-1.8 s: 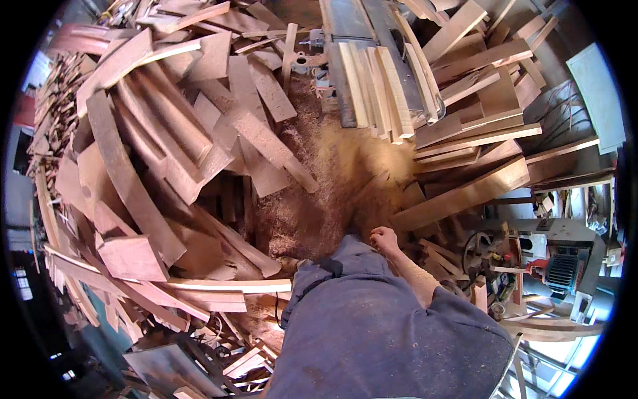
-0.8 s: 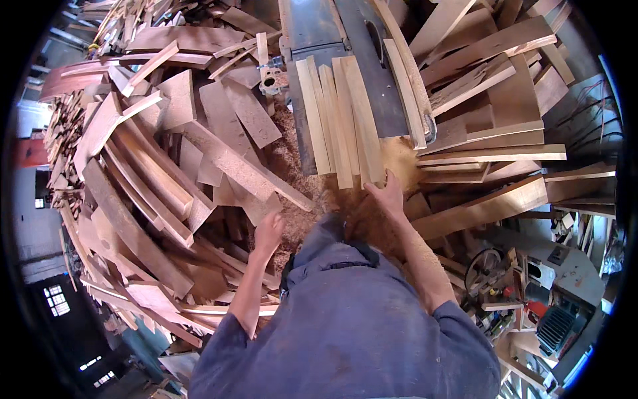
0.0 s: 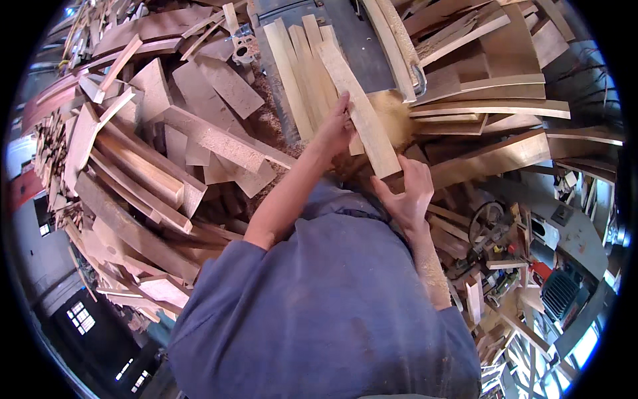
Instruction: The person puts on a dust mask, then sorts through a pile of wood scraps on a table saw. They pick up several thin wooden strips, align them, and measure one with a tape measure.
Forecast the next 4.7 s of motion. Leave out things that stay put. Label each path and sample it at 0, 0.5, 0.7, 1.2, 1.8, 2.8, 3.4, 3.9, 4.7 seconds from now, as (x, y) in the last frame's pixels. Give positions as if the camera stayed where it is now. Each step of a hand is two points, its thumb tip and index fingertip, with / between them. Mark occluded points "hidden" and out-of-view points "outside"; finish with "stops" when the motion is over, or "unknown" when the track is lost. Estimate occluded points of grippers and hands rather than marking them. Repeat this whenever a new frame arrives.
wide pale wooden plank: (359, 108) (387, 128) (398, 127) (392, 46) (390, 98) (383, 68) (383, 69) (382, 69) (378, 74)
left hand: (347, 100)/(361, 104) (376, 120)/(386, 122) (369, 125)/(365, 112) (409, 75)/(399, 60) (388, 88)/(387, 94) (374, 59)/(371, 52) (371, 61)/(368, 55) stops
right hand: (379, 177)/(399, 156) (418, 190)/(420, 172) (429, 184)/(428, 167) (427, 155)/(436, 142) (414, 168)/(406, 170) (404, 140)/(398, 143) (404, 140)/(398, 142) (409, 135)/(401, 138) (404, 109)/(400, 112)

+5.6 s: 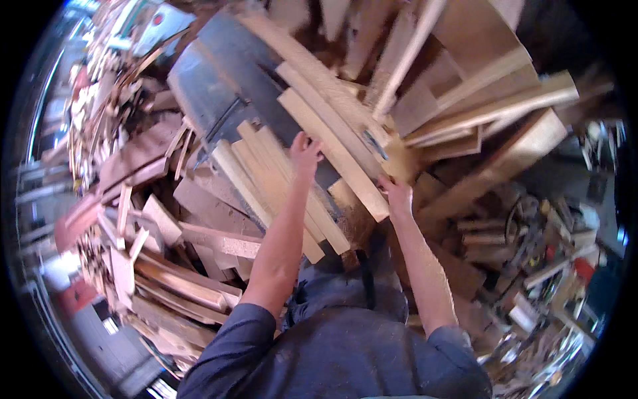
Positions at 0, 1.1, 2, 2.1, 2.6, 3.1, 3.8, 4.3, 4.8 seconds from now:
wide pale wooden plank: (335, 153) (269, 237) (242, 221) (234, 221) (250, 261) (267, 234) (267, 219) (272, 220) (264, 219)
thin pointed wooden stick: hidden hidden (383, 205) (383, 205) (381, 201) (458, 240) (402, 230) (337, 221) (328, 232)
left hand: (317, 141)/(307, 133) (279, 226)/(261, 216) (254, 256)/(254, 250) (251, 257)/(247, 252) (273, 258)/(248, 254) (290, 250)/(266, 243) (301, 227)/(273, 221) (287, 225)/(276, 221) (326, 199)/(314, 183)
right hand: (380, 175)/(380, 178) (391, 271)/(391, 265) (407, 273)/(408, 270) (398, 257)/(398, 255) (377, 206)/(378, 203) (454, 227)/(447, 219) (413, 213)/(413, 192) (388, 211)/(383, 207) (375, 220)/(373, 215)

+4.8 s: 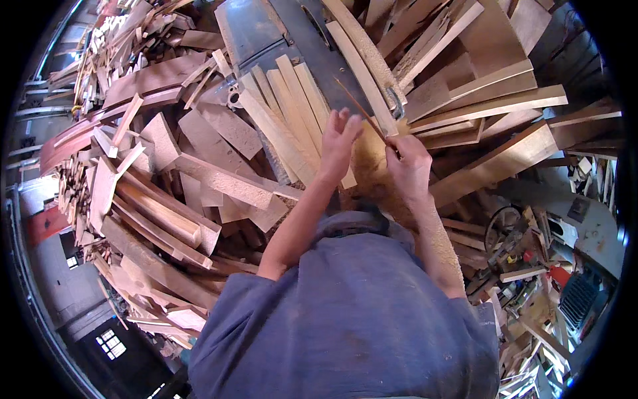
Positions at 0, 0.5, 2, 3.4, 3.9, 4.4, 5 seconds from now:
thin pointed wooden stick: (369, 120) (389, 156) hidden hidden hidden hidden hidden
left hand: (354, 120)/(344, 110) (336, 126)/(333, 108) (345, 153)/(347, 146) (362, 82)/(357, 79) (364, 80)/(362, 79) (362, 82)/(356, 77) (294, 136)/(280, 135)
right hand: (393, 147)/(393, 141) (428, 193)/(429, 188) (402, 144)/(402, 137) (383, 88)/(383, 84) (366, 187)/(373, 181) (349, 189)/(349, 188) (364, 178)/(363, 174)

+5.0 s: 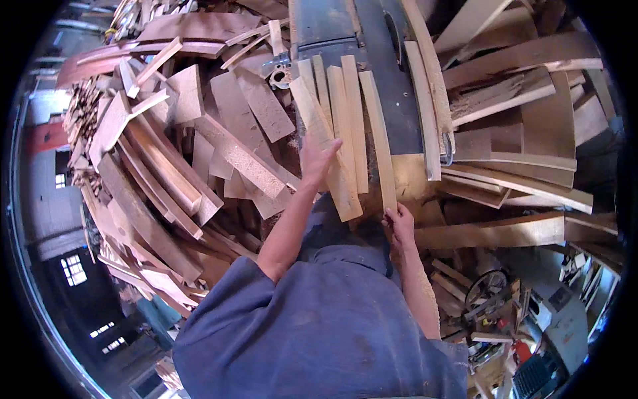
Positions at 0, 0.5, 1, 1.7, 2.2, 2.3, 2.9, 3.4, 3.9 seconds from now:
wide pale wooden plank: (325, 148) (343, 141) (410, 154) (412, 134) stops
left hand: (335, 144)/(320, 137) (345, 137)/(348, 128) (407, 144)/(402, 141) (403, 116)/(404, 106) (402, 116)/(405, 108) (404, 115)/(406, 107) (403, 115)/(404, 107) (406, 116)/(405, 111) (408, 117)/(405, 108)
right hand: (387, 207)/(386, 203) (382, 209)/(387, 202) (417, 232)/(411, 226) (416, 208)/(413, 205) (417, 208)/(413, 206) (417, 207)/(413, 207) (437, 178)/(438, 179) (440, 121)/(443, 124) (458, 131)/(464, 138)

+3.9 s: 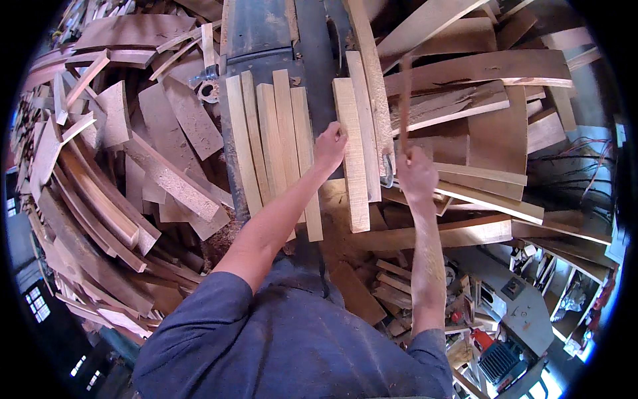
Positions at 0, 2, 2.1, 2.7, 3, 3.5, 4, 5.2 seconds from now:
thin pointed wooden stick: (405, 108) (381, 129) (382, 127) hidden hidden hidden hidden hidden
left hand: (346, 137)/(343, 127) (369, 146)/(361, 142) (365, 148)/(356, 142) (345, 159)/(338, 149) (346, 153)/(341, 141) (345, 148)/(342, 139) (345, 144)/(341, 142) (342, 136)/(339, 124)
right hand: (401, 154)/(408, 160) (388, 178)/(389, 176) (390, 171)/(390, 169) (380, 132)/(381, 135) (383, 140)/(388, 138) (347, 231)/(338, 231) (354, 227)/(346, 234) (353, 219)/(346, 229)

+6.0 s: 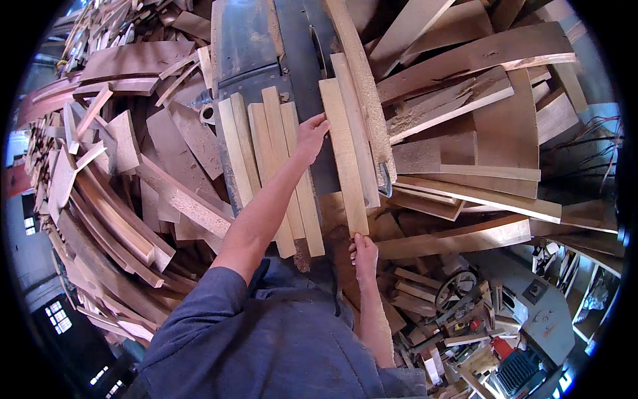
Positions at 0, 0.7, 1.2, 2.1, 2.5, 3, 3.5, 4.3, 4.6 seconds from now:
wide pale wooden plank: (345, 156) (345, 153) (344, 148) (343, 137) (343, 130) (340, 123) (339, 116) (337, 106) (334, 99)
left hand: (329, 120)/(334, 113) (329, 120)/(333, 113) (327, 111)/(332, 105) (326, 103)/(330, 98) (324, 97)/(328, 92) (321, 88)/(326, 84) (322, 81)/(325, 77) (328, 114)/(329, 111) (328, 109)/(331, 107)
right hand: (358, 234)/(352, 243) (356, 233)/(349, 240) (355, 227)/(349, 235) (355, 215)/(350, 227) (355, 208)/(349, 221) (353, 201)/(348, 213) (351, 193)/(346, 204) (348, 177)/(342, 188) (348, 170)/(342, 182)

